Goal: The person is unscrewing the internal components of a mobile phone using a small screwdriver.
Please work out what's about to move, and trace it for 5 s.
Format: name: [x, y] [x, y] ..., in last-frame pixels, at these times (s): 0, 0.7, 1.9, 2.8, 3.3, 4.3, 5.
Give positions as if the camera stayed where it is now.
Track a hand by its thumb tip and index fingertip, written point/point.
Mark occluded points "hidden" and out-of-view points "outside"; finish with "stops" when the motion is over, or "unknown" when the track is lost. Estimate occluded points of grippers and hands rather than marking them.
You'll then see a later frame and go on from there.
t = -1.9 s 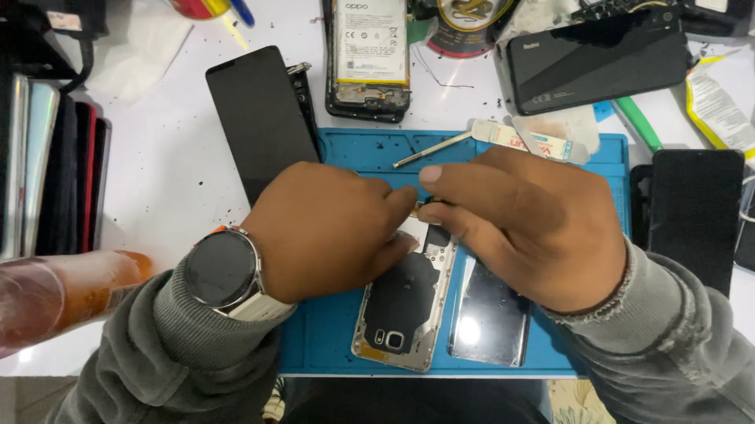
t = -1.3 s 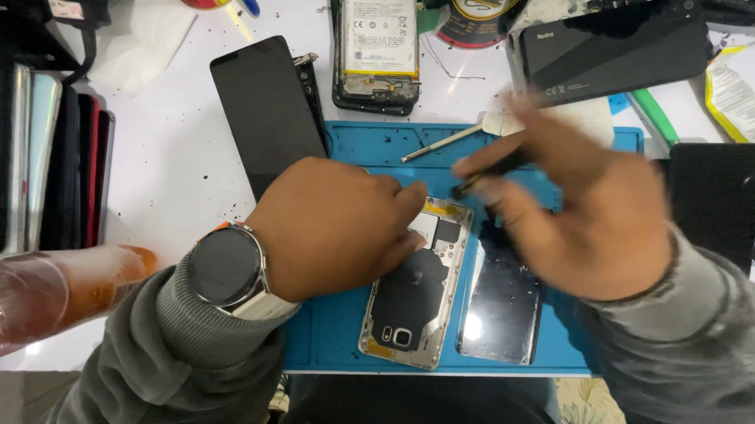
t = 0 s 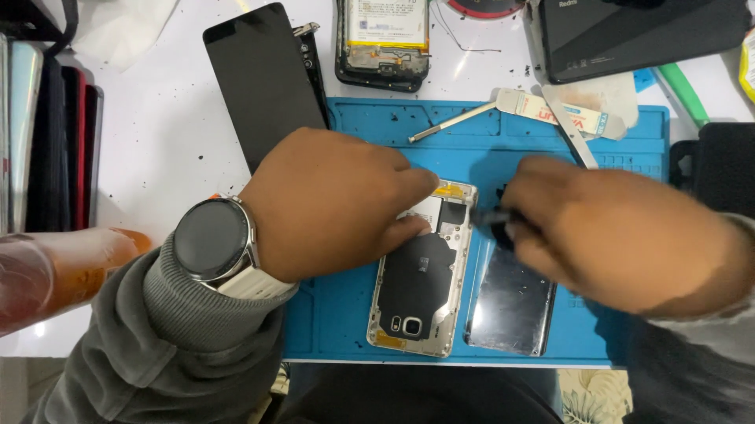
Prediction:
small black screwdriver: [501, 219] [501, 184] [490, 215] [582, 141] [575, 143] [532, 184] [536, 178]
left hand: [418, 226]/[396, 204] [418, 229]/[397, 171] [416, 226]/[381, 188] stops
right hand: [518, 241]/[521, 223] [501, 205]/[499, 190] [511, 220]/[471, 199] [515, 155]/[545, 183] [515, 157]/[558, 190] [509, 220]/[529, 142] [506, 211]/[525, 129]

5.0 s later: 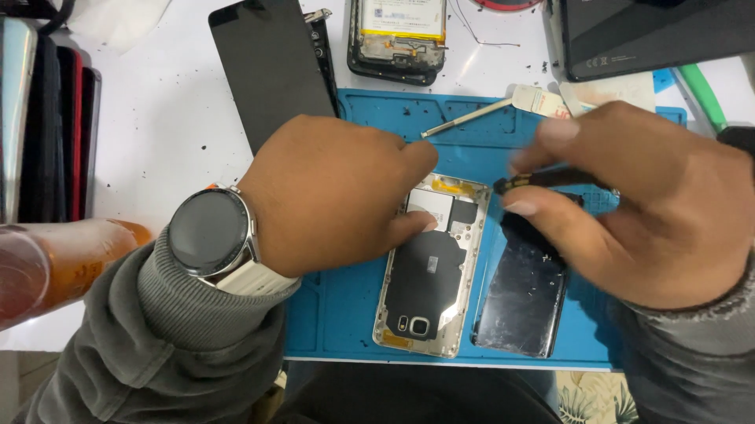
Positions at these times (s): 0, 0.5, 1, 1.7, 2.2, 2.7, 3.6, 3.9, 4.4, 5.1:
small black screwdriver: [557, 178] [549, 181] [563, 156] [556, 164] [552, 152] [529, 161] [461, 187] [499, 149] [507, 158] [494, 169]
left hand: [424, 224]/[389, 184] [424, 224]/[385, 187] [424, 224]/[390, 183] [427, 225]/[394, 187] [428, 225]/[404, 179] [427, 226]/[402, 180] [423, 221]/[402, 184] [423, 221]/[400, 182] [422, 221]/[398, 184] [413, 223]/[408, 188]
right hand: [523, 211]/[549, 127] [521, 206]/[542, 141] [544, 195]/[585, 79] [528, 201]/[570, 101] [516, 179]/[620, 87] [493, 188]/[549, 111] [494, 196]/[466, 162] [473, 172]/[495, 93] [472, 178]/[505, 110] [490, 188]/[492, 139]

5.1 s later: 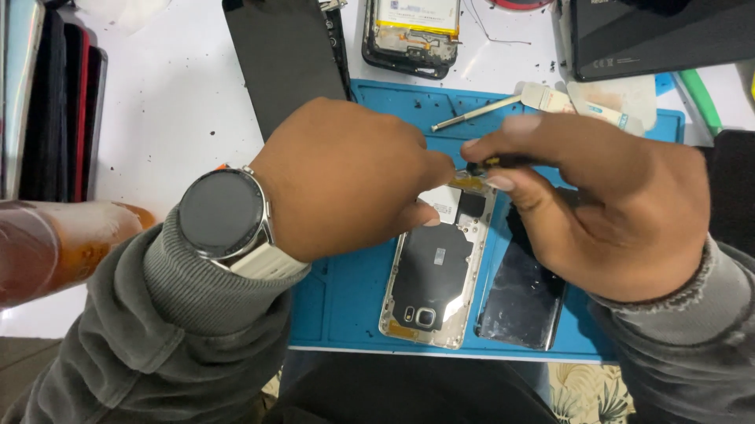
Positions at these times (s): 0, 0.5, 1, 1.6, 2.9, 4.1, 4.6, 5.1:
small black screwdriver: [510, 161] [648, 89] [669, 102] [569, 235] [535, 217] [505, 175] [522, 166] [495, 186]
opened gold-framed phone: [438, 257] [438, 256] [438, 255] [435, 255] [434, 256] [457, 263] [451, 242] [444, 240]
left hand: [421, 216]/[417, 181] [419, 213]/[410, 184] [423, 211]/[404, 192] [422, 216]/[414, 185] [425, 223]/[408, 172] [455, 319]/[477, 199] [393, 279]/[456, 230] [386, 272]/[440, 234]
right hand: [505, 180]/[509, 132] [614, 78]/[594, 82] [636, 84]/[593, 121] [569, 254]/[551, 240] [539, 237]/[551, 231] [505, 196]/[527, 191] [521, 182]/[517, 172] [498, 195]/[501, 192]

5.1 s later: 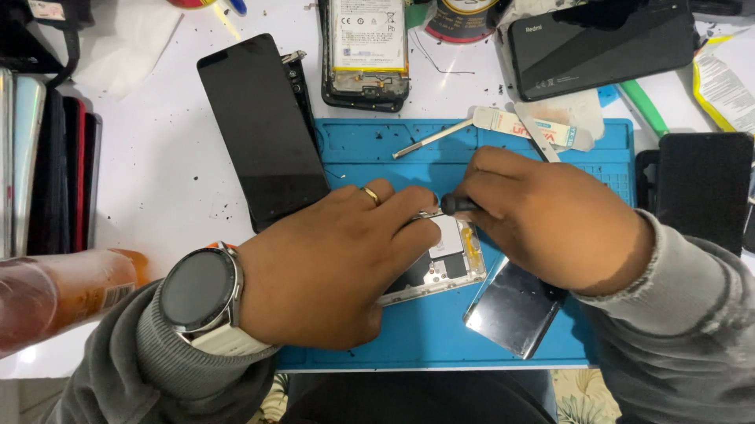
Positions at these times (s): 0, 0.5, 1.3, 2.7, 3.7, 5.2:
small black screwdriver: [462, 204] [476, 229] [555, 147] [518, 182] [493, 192] [518, 289]
left hand: [362, 293]/[407, 254] [363, 294]/[407, 253] [421, 305]/[454, 197] stops
right hand: [466, 212]/[468, 209] [490, 231]/[454, 212] [513, 147]/[586, 60] [500, 207]/[476, 143] [477, 200]/[470, 157] [529, 305]/[542, 304]

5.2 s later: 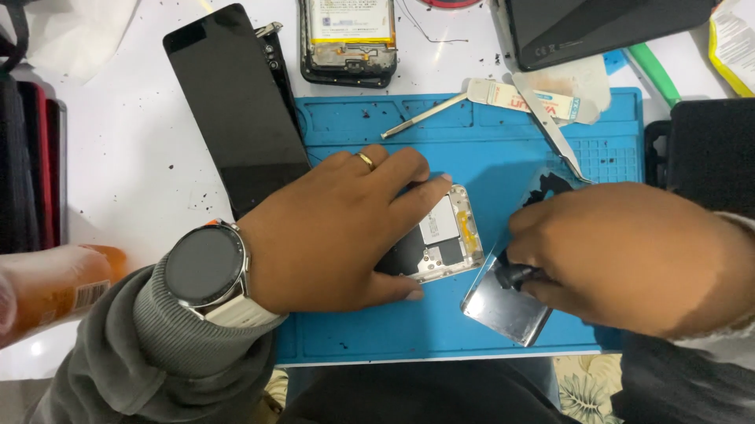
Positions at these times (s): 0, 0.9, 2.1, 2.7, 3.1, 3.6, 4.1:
small black screwdriver: [519, 274] [503, 257] [489, 209] [495, 205] [486, 218] [499, 192] [555, 134]
right hand: [531, 291]/[545, 289] [527, 269]/[545, 274] [493, 209]/[480, 190] [513, 207]/[478, 195] [504, 224]/[466, 209] [500, 204]/[469, 169] [526, 147]/[594, 17]

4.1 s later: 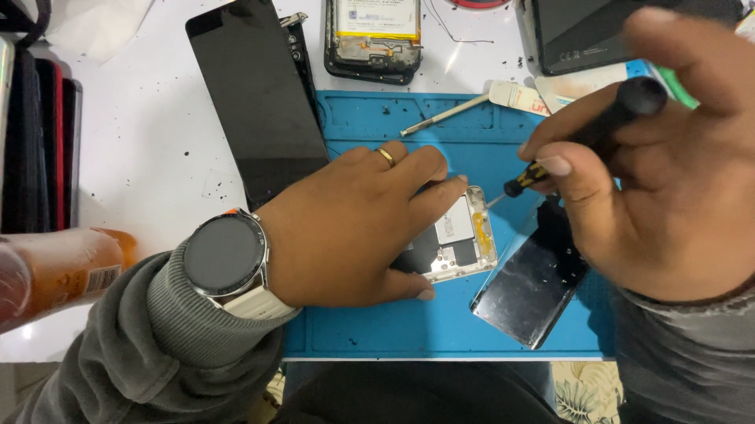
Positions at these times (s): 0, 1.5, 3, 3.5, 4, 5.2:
small black screwdriver: [584, 138] [505, 201] [526, 191] [501, 199] [666, 96] [591, 140]
left hand: [425, 296]/[462, 186] [423, 292]/[457, 189] [428, 292]/[467, 181] [425, 295]/[459, 191] [423, 289]/[453, 208] [429, 287]/[491, 311]
right hand: [552, 149]/[635, 21] [533, 229]/[507, 158] [496, 207]/[506, 147] [514, 210]/[489, 175] [592, 109]/outside [580, 160]/[621, 167]

